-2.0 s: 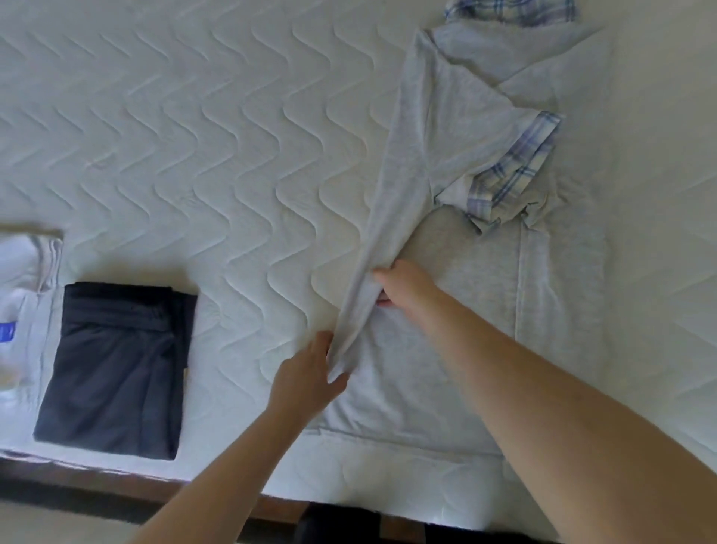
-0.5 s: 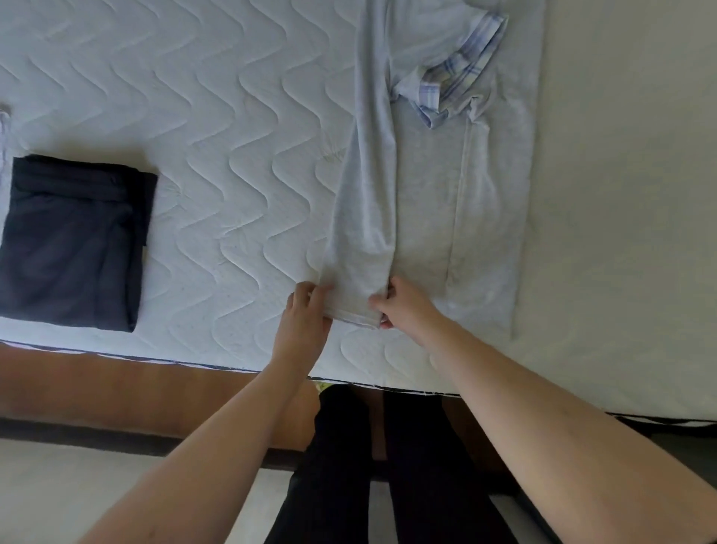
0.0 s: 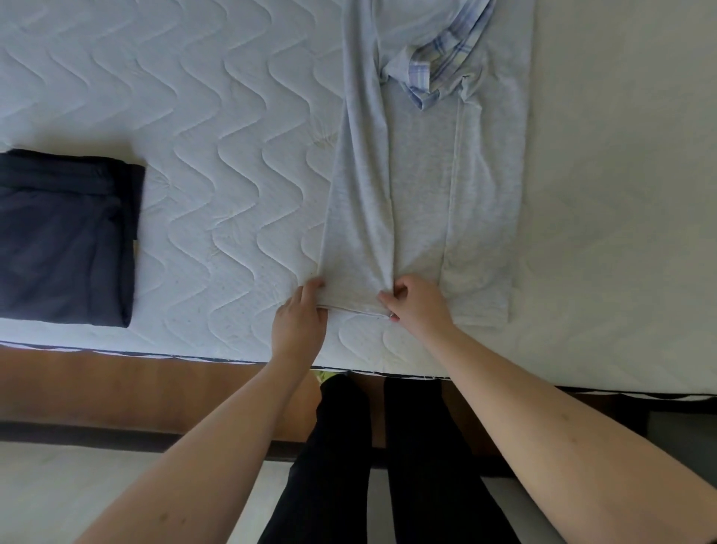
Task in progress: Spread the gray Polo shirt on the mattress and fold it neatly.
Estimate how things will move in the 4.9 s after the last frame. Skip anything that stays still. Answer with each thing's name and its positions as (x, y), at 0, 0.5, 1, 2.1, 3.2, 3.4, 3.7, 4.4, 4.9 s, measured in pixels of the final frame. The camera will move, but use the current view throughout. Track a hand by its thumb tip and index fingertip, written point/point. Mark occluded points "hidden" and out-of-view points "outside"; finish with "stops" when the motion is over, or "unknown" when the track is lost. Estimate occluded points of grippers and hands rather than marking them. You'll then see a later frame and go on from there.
gray polo shirt with plaid collar: (429, 118) (429, 119) (435, 100) (431, 108) (437, 95) (438, 98) (437, 94) (440, 85) (441, 101)
left hand: (315, 307)/(318, 283) (312, 316)/(318, 302) (338, 241)/(338, 235) (371, 82)/(371, 46) outside outside outside (440, 78)/(429, 74) (393, 93)/(402, 79)
right hand: (381, 291)/(390, 298) (388, 283)/(393, 292) (409, 168)/(415, 181) (464, 67)/(467, 68) (471, 16)/(484, 40) (489, 5)/(488, 24) (456, 30)/(462, 45) (460, 60)/(468, 65) (468, 77)/(469, 97)

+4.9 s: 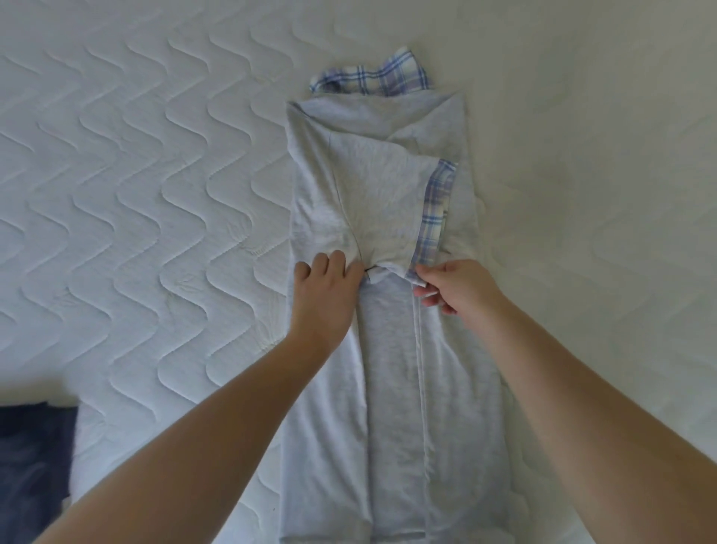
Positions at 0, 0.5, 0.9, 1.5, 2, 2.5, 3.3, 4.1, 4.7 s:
gray polo shirt with plaid collar: (390, 297) (391, 300) (388, 289) (386, 283) (387, 280) (383, 282) (387, 300) (395, 343) (390, 350)
left hand: (339, 289)/(345, 278) (336, 221)/(335, 213) (311, 122)/(299, 132) (280, 90)/(288, 116) (280, 106)/(280, 130) (309, 181)/(301, 182) (317, 348)/(311, 334) outside/(275, 532) outside
right hand: (416, 263)/(421, 280) (440, 225)/(445, 230) (410, 163)/(415, 162) (406, 159)/(418, 148) (413, 159)/(425, 146) (349, 232)/(354, 195) (477, 354)/(495, 345) (507, 541)/(525, 524) outside

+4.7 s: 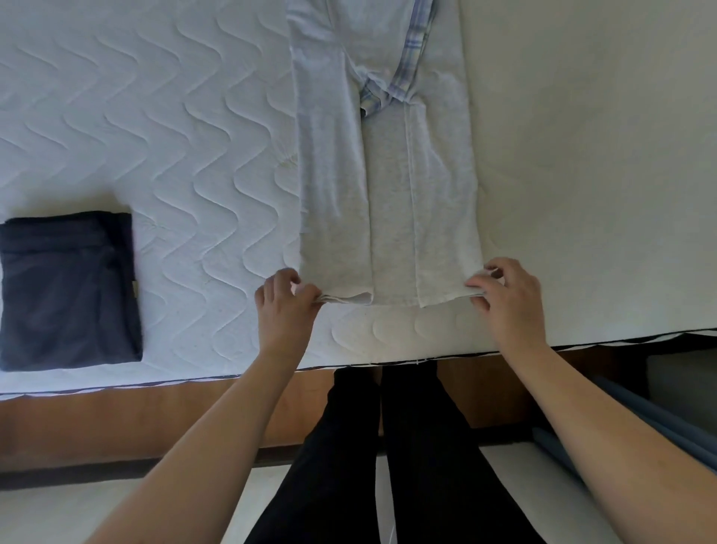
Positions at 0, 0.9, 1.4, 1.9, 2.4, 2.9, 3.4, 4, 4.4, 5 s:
gray polo shirt with plaid collar: (387, 123) (370, 250) (391, 149) (368, 143) (374, 140) (371, 132) (371, 139) outside outside (355, 111)
left hand: (314, 304)/(310, 300) (277, 406)/(292, 387) (252, 217)/(300, 209) (280, 70)/(312, 79) (305, 37)/(321, 36) (305, 30)/(313, 27) (310, 78)/(304, 67) outside outside (293, 232)/(298, 196)
right hand: (480, 304)/(475, 287) (503, 393)/(489, 382) (524, 216)/(499, 213) (450, 68)/(439, 68) (444, 33)/(437, 35) (434, 13)/(428, 17) (420, 63)/(435, 49) outside outside (445, 219)/(429, 187)

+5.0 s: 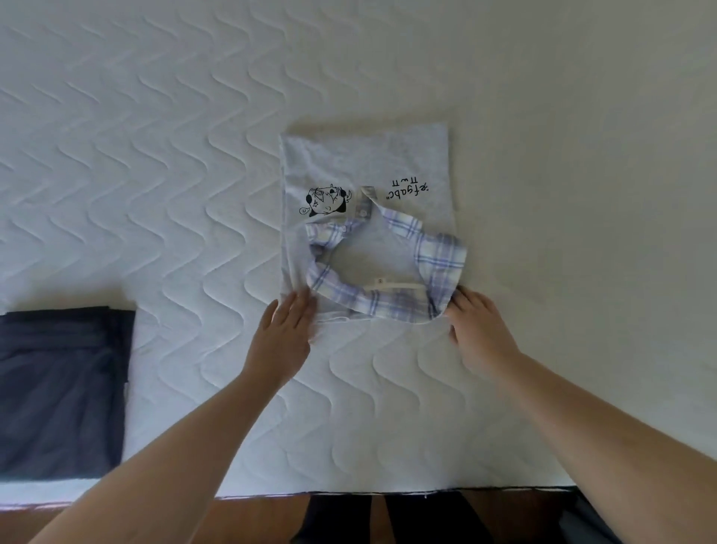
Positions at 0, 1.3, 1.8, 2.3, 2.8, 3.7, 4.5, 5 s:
left hand: (300, 339)/(308, 302) (359, 288)/(351, 250) (372, 282)/(367, 249) (397, 250)/(389, 249) (382, 316)/(376, 298) (342, 280)/(343, 276) (332, 322)/(348, 310) (341, 301)/(315, 284)
right hand: (458, 334)/(441, 299) (398, 268)/(391, 272) (401, 278)/(402, 268) (408, 303)/(429, 295) (425, 297)/(430, 311) (447, 263)/(430, 266) (429, 280)/(434, 291) (424, 304)/(429, 273)

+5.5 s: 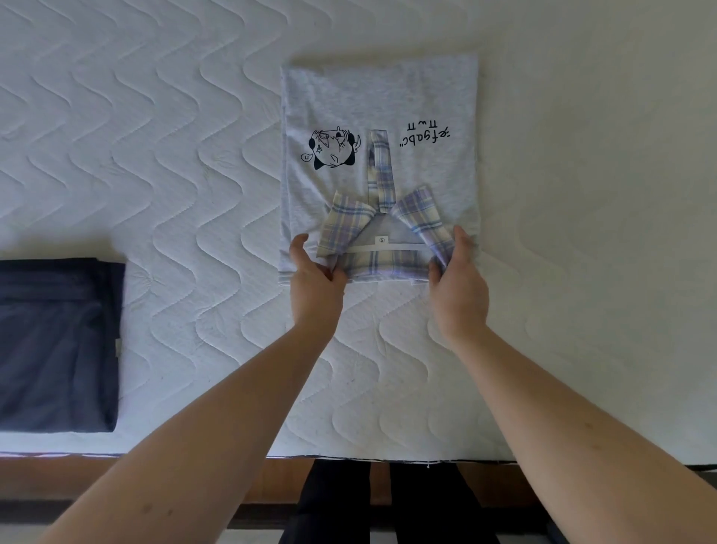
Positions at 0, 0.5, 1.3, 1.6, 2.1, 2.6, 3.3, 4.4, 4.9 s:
left hand: (336, 269)/(304, 237) (342, 224)/(328, 222) (364, 213)/(360, 214) (331, 204)/(320, 199) (332, 267)/(318, 240) (339, 270)/(327, 271) (365, 232)/(365, 218) (366, 208)/(362, 203) (340, 277)/(313, 250)
right hand: (440, 258)/(464, 227) (401, 220)/(436, 191) (409, 196)/(412, 202) (390, 198)/(402, 171) (367, 198)/(370, 185) (382, 185)/(389, 167) (407, 203)/(410, 199) (411, 213)/(440, 182) (436, 255)/(491, 225)

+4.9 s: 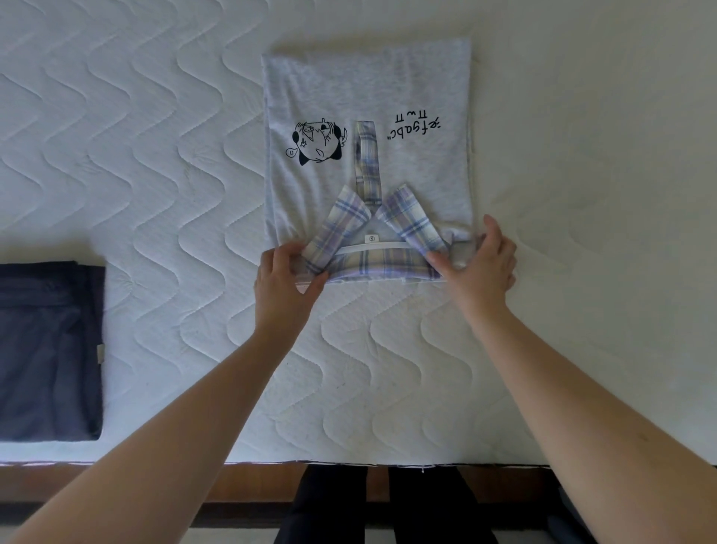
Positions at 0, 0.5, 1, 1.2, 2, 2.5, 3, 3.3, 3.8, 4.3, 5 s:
gray polo shirt with plaid collar: (369, 164) (368, 163) (369, 166) (370, 167) (359, 196) (279, 378) hidden hidden hidden hidden hidden
left hand: (328, 277)/(300, 249) (330, 275)/(302, 247) (299, 222)/(287, 240) (296, 217)/(293, 223) (271, 240)/(273, 241) outside unknown
right hand: (429, 252)/(486, 220) (451, 229)/(484, 222) (443, 212)/(444, 229) (449, 222)/(448, 230) (476, 227)/(494, 256) (659, 275)/(594, 301) unknown

